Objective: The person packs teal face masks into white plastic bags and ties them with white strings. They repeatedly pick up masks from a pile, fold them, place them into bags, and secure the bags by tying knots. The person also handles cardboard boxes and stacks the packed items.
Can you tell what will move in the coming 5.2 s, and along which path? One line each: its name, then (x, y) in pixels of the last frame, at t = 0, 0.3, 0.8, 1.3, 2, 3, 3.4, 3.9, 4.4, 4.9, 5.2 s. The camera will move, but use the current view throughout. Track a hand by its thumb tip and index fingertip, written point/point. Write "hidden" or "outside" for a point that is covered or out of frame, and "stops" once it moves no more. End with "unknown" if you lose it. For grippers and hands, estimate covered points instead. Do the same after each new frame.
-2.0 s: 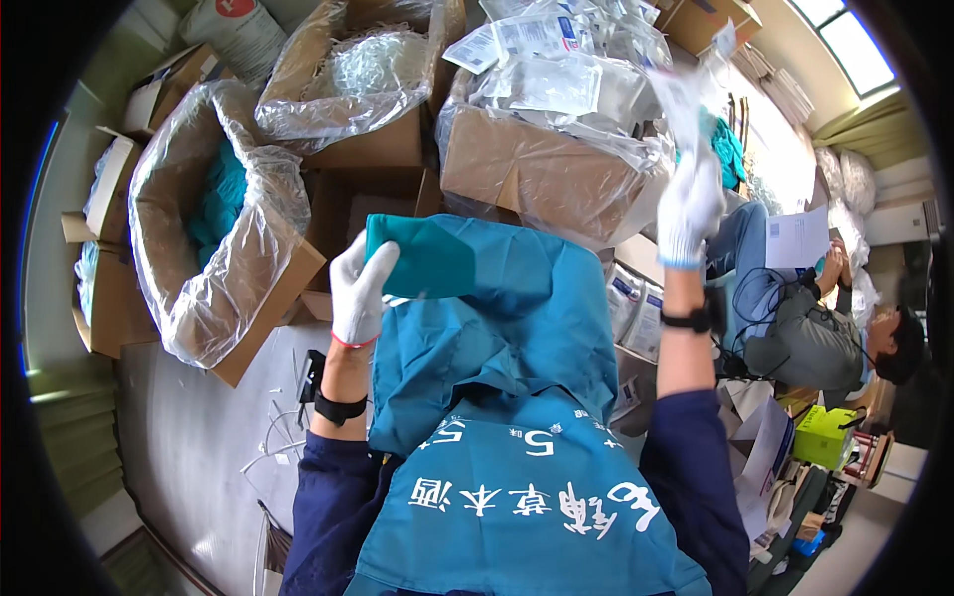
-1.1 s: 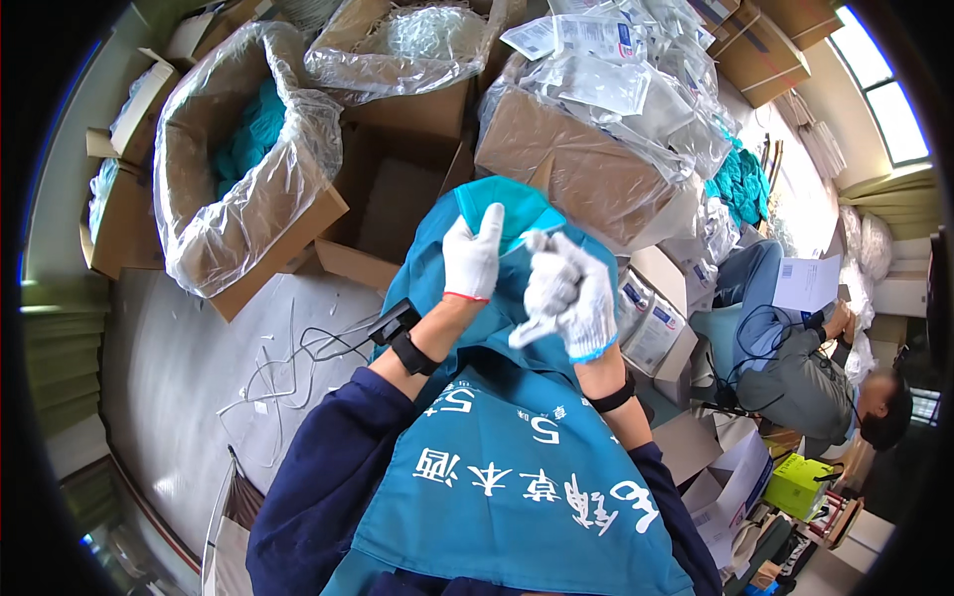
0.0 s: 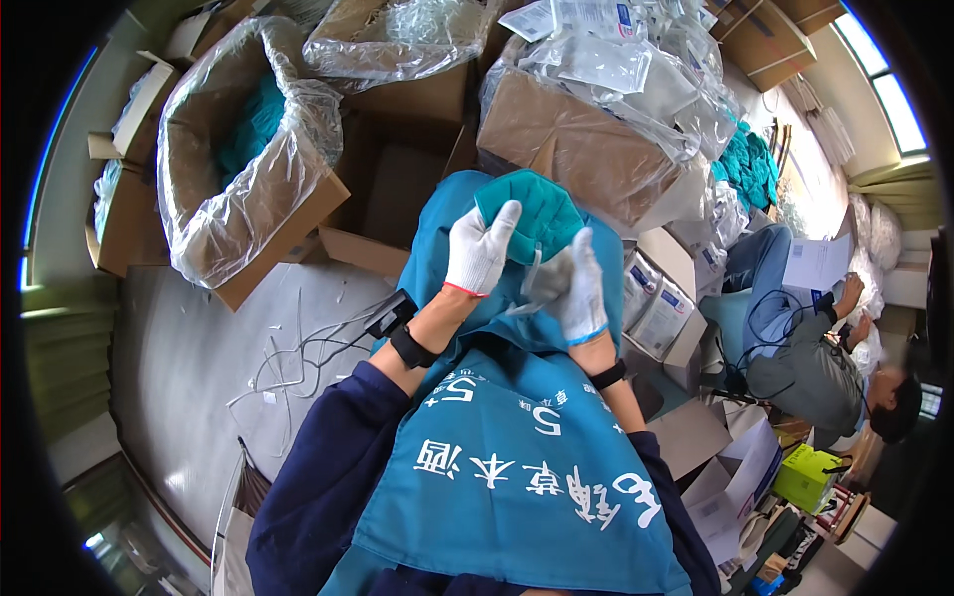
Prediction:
teal face mask: (529, 213) (516, 242) (498, 310) (218, 149) hidden hidden hidden hidden hidden hidden hidden
bunch of white strings: (534, 286) (547, 300) (604, 182) (603, 242) (581, 243) (590, 267) (558, 296) (571, 273) (541, 272) (540, 276) (519, 278)
left hand: (515, 209)/(523, 203) (530, 255)/(530, 255) (483, 303)/(485, 307) (329, 170)/(337, 144) (566, 267)/(560, 286) (581, 326)/(563, 342) (540, 296)/(536, 312) (526, 287)/(519, 308) (533, 278)/(540, 290) (513, 276)/(513, 282) (506, 292)/(503, 289)
right hand: (561, 234)/(539, 246) (556, 238)/(548, 250) (620, 181)/(610, 190) (633, 204)/(622, 205) (609, 204)/(595, 208) (615, 210)/(597, 213) (544, 306)/(552, 302) (583, 248)/(573, 264) (556, 273)/(548, 256) (580, 261)/(572, 251) (592, 251)/(602, 228)

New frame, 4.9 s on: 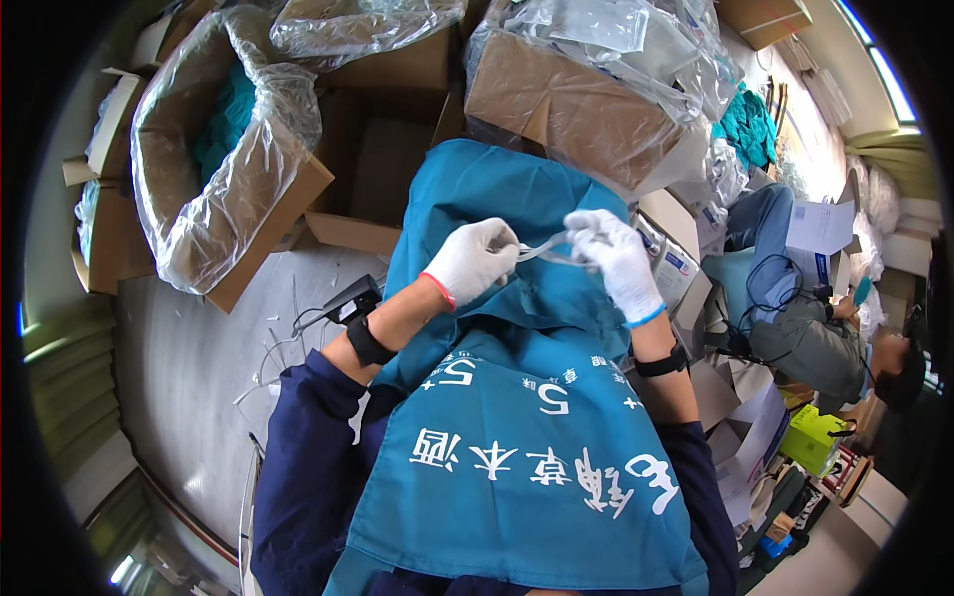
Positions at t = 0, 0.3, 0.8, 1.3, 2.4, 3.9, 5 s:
bunch of white strings: (546, 249) (523, 251) (522, 277) (557, 340) (570, 249) hidden hidden
white plastic mask bag: hidden hidden hidden hidden hidden (668, 276) (549, 259)
left hand: (517, 251)/(517, 256) (510, 268)/(506, 264) (513, 286)/(508, 281) (570, 315)/(560, 325) (582, 290)/(577, 246) (430, 188)/(427, 166) (555, 235)/(565, 230)
right hand: (587, 232)/(578, 221) (599, 221)/(609, 197) (520, 278)/(524, 286) (572, 319)/(569, 309) (597, 231)/(577, 258) (644, 282)/(679, 296) (562, 286)/(578, 251)

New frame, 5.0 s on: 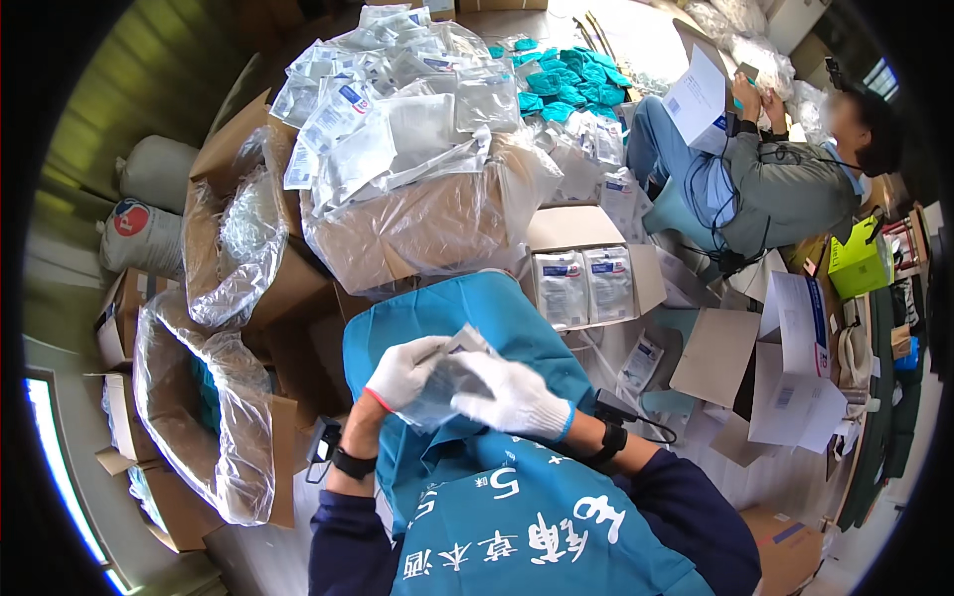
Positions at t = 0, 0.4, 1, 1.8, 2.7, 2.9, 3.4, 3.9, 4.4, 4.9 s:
white plastic mask bag: (447, 378) (458, 385) (455, 400) (453, 397) (410, 364) (410, 363) (487, 308) (394, 124) (382, 128) hidden
white plastic mask bag: (435, 393) (428, 361) (416, 364) (416, 364) (416, 364) (416, 364) (416, 364) (446, 365) (454, 390) (434, 412)
teal face mask: hidden hidden hidden hidden (415, 384) (411, 384) (345, 427) (433, 401) (417, 434) (401, 441)
bunch of white strings: hidden hidden hidden hidden hidden hidden (380, 452) (371, 394) hidden hidden
left hand: (443, 355)/(453, 342) (445, 357)/(443, 353) (448, 379)/(440, 383) (449, 425)/(448, 425) (404, 396)/(397, 385) (378, 391)/(377, 379) (311, 370)/(320, 363) (422, 349)/(416, 346) (418, 376)/(416, 375) (401, 389)/(399, 396)
right hand: (462, 396)/(461, 358) (464, 350)/(467, 339) (450, 368)/(454, 368) (434, 337)/(438, 340) (457, 377)/(442, 366) (458, 373)/(443, 365) (522, 304)/(521, 304) (425, 146)/(419, 149) (420, 368)/(419, 365) (394, 373)/(405, 372)

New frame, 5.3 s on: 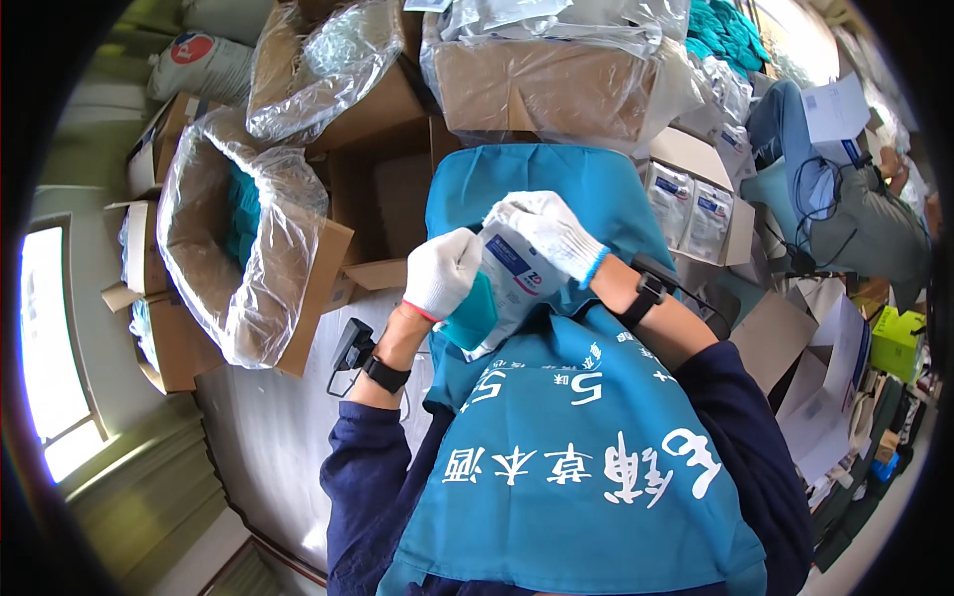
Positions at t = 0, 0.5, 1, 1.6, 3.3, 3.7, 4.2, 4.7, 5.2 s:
white plastic mask bag: (507, 283) (529, 296) (543, 323) (548, 253) (529, 313) (527, 284) (526, 190) (534, 204) (551, 216)
teal face mask: (468, 314) (483, 319) (496, 334) (507, 297) hidden hidden (523, 263) (475, 277) (483, 301)
teal face mask: hidden hidden hidden hidden hidden hidden hidden (530, 212) (550, 217)
bunch of white strings: hidden hidden (431, 288) hidden (438, 278) (426, 267) (409, 249) (385, 224) hidden
left hand: (476, 244)/(469, 255) (511, 254)/(501, 256) (506, 249)/(510, 267) (500, 211)/(504, 229) (528, 303)/(520, 307) (539, 307)/(531, 315) (466, 192)/(478, 212) (508, 198)/(497, 191) (535, 232)/(538, 211)
right hand: (495, 219)/(489, 222) (536, 254)/(535, 244) (544, 285)/(541, 277) (604, 201)/(590, 189) (510, 266)/(524, 264) (531, 221)/(539, 240) (555, 242)/(545, 218) (582, 226)/(573, 207) (576, 225)/(561, 207)

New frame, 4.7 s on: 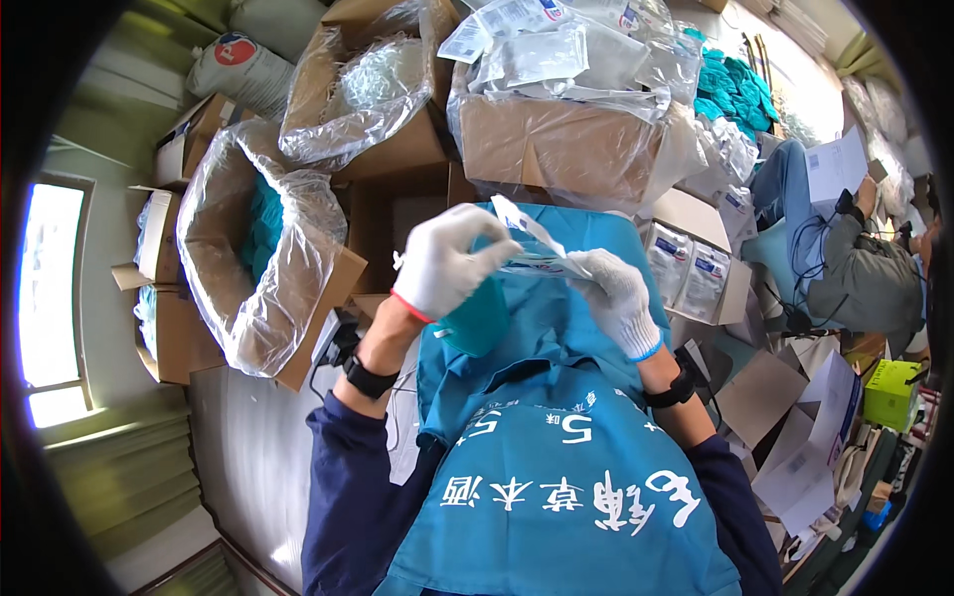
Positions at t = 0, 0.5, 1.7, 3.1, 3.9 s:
white plastic mask bag: (537, 256) (552, 269) (602, 20) stops
teal face mask: (474, 317) (479, 341) (429, 339) (528, 207) (502, 307)
teal face mask: (529, 264) (548, 270) (455, 248) (529, 188) (506, 295)
bunch of white strings: (400, 261) hidden (442, 298) (567, 273) (643, 107)
left hand: (510, 250)/(501, 242) (532, 283)/(537, 264) (418, 262)/(415, 255) (508, 198)/(516, 197) (493, 285)/(507, 297)
right hand: (576, 281)/(569, 262) (571, 279)/(559, 262) (553, 176)/(535, 120) (567, 247)/(561, 271) (623, 110)/(622, 109)

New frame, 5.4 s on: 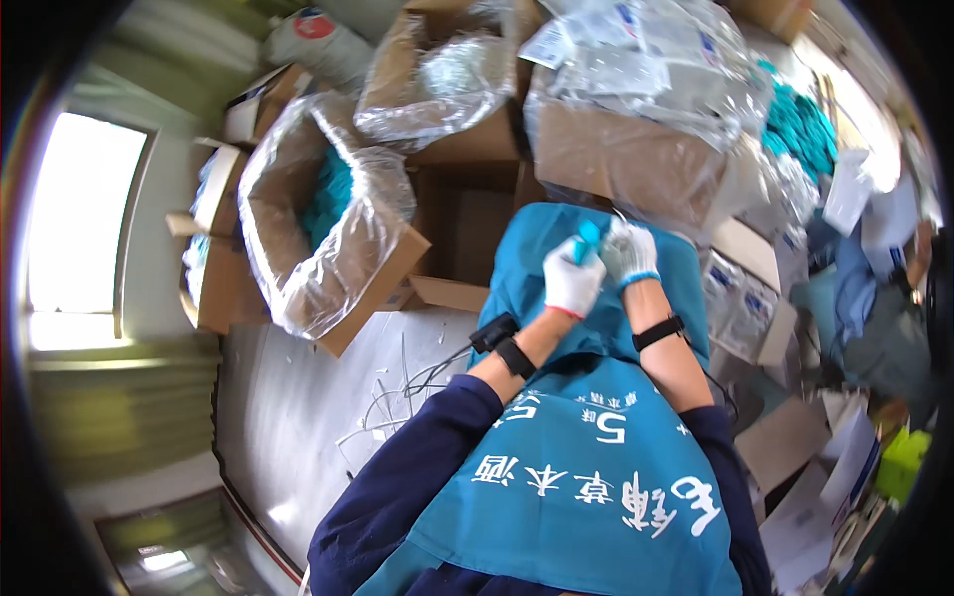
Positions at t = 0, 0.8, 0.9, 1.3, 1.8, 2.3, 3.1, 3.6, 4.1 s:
teal face mask: (584, 243) (426, 275) (384, 238) hidden hidden hidden hidden hidden hidden
teal face mask: (587, 237) (424, 268) (381, 232) hidden hidden hidden hidden hidden hidden
bunch of white strings: (617, 228) (681, 238) (687, 270) (677, 268) (667, 264) (663, 263) (591, 293) (593, 361) (586, 381)
left hand: (596, 255)/(595, 258) (414, 273)/(411, 257) (364, 241)/(355, 234) (478, 227)/(482, 209) (635, 261)/(633, 278) (640, 280)/(636, 299) (580, 306)/(577, 315) (565, 387)/(564, 385) (507, 372)/(494, 377)
right hand: (603, 230)/(606, 231) (695, 207)/(679, 203) (702, 236)/(685, 233) (704, 230)/(694, 233) (686, 228)/(676, 234) (682, 232)/(664, 233) (614, 270)/(606, 252) (574, 381)/(583, 405) (590, 397)/(593, 410)

